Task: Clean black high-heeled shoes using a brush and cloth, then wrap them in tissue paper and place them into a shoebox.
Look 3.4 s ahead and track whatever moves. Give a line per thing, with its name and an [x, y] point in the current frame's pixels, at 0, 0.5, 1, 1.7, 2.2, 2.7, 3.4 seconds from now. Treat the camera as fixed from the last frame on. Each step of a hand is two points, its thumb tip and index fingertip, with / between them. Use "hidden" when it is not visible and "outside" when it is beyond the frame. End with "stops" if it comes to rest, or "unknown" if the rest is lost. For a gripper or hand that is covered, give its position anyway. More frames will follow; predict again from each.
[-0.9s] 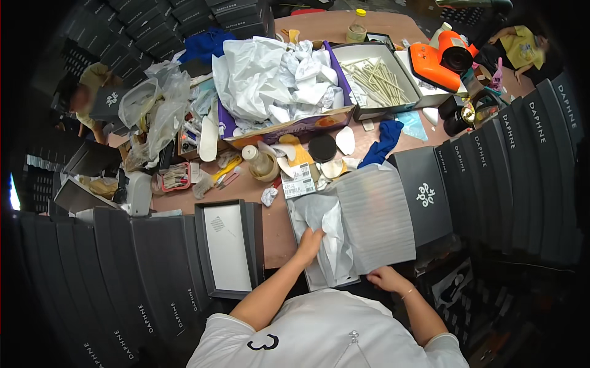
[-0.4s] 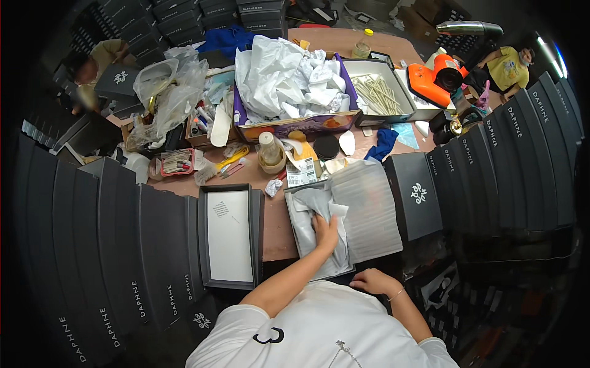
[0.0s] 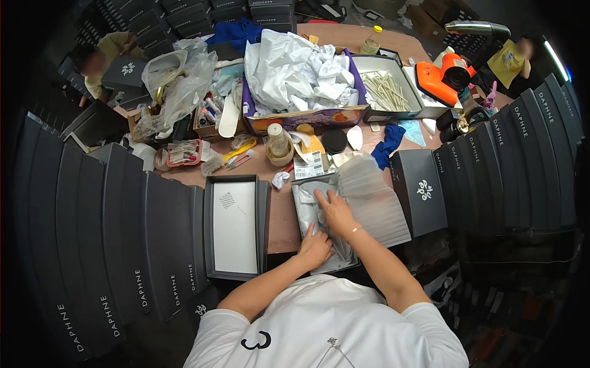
gray shoebox base: [324, 225] [321, 218] [319, 218] [331, 225] [324, 223] [430, 197] [430, 197]
gray DAPHNE shoebox lid: [233, 226] [233, 226] [233, 226] [337, 221] [323, 218] [442, 190] [442, 190]
translucent ribbed wrapping sheet: [374, 204] [367, 198] [320, 219] [292, 197] hidden hidden hidden
gray shoebox with large white emblem: [264, 225] [264, 225] [264, 225] [264, 225] [264, 225] [243, 225] [280, 231]
left hand: [331, 254]/[326, 245] [334, 244]/[328, 232] [264, 237]/[251, 229] [307, 240]/[299, 226] [310, 225]/[310, 220] [246, 229]/[232, 215] [251, 239]/[267, 237]
right hand: [326, 210]/[320, 191] [326, 238]/[327, 230] [344, 264]/[335, 257] [349, 217]/[351, 204] [348, 220]/[353, 204] [318, 230]/[318, 217] [302, 218]/[298, 218]

